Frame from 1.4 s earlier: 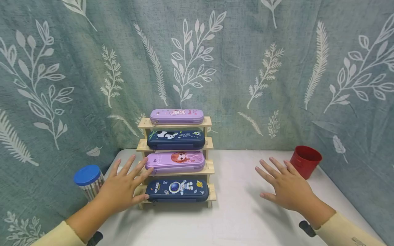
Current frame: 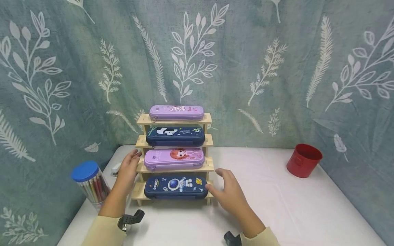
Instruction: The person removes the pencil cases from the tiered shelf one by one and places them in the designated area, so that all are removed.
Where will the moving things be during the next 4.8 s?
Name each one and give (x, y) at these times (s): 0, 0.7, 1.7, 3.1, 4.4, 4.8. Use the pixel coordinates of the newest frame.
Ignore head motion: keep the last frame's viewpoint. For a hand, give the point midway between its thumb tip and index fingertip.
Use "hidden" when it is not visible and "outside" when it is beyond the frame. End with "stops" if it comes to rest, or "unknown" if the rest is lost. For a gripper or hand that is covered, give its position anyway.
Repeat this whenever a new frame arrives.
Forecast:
navy astronaut pencil case: (176, 186) (176, 186) (184, 188) (245, 186) (245, 164) (245, 163)
right hand: (214, 176) (203, 184) (209, 184) (267, 185) (264, 163) (265, 162)

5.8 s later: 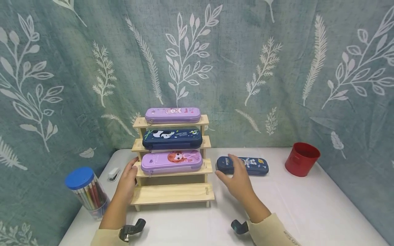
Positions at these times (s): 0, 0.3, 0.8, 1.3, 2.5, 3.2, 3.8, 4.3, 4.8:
pink-purple pencil case with red-haired girl: (172, 161) (172, 161) (172, 161) (172, 161) (170, 163) (180, 170) (200, 172) (218, 171) (238, 170)
right hand: (227, 160) (207, 161) (198, 157) (193, 158) (192, 160) (202, 168) (220, 170) (237, 169) (256, 168)

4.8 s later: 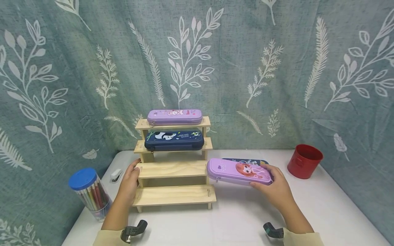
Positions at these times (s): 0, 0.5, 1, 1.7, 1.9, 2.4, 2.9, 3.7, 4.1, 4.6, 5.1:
pink-purple pencil case with red-haired girl: (239, 172) (249, 175) (249, 182) stops
right hand: (258, 170) (266, 175) (266, 180) (268, 178) (268, 177) (259, 167) (215, 151) (192, 136) (192, 136) (193, 138) (196, 140)

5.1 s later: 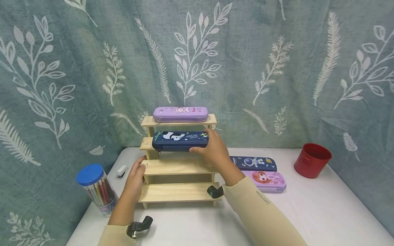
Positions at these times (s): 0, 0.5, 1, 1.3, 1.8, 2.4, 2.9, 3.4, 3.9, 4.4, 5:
navy panda pencil case: (180, 139) (190, 150) (204, 161) (212, 166) (229, 171) (249, 174) (258, 184) (261, 196) (263, 199) stops
right hand: (202, 138) (212, 149) (224, 160) (232, 164) (247, 168) (265, 173) (275, 182) (278, 192) (277, 195) (278, 195) (279, 193)

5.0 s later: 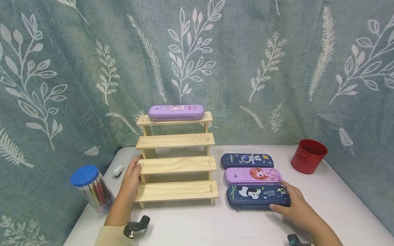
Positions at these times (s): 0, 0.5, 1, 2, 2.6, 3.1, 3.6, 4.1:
navy panda pencil case: (258, 195) (243, 201) stops
lavender pencil case with white bunny: (177, 111) (177, 111) (177, 111) (176, 112) (176, 114) (182, 122) (192, 138) (201, 154)
right hand: (276, 189) (250, 163) (213, 122) (195, 110) (197, 115) (203, 121) (212, 138) (223, 153)

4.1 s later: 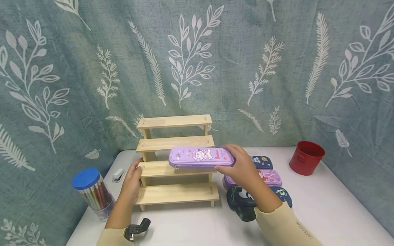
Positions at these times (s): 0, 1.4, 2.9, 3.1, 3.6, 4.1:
lavender pencil case with white bunny: (201, 156) (242, 185) (258, 212) (259, 215) (262, 219) (261, 221)
right hand: (223, 156) (261, 182) (277, 206) (278, 208) (281, 214) (279, 217)

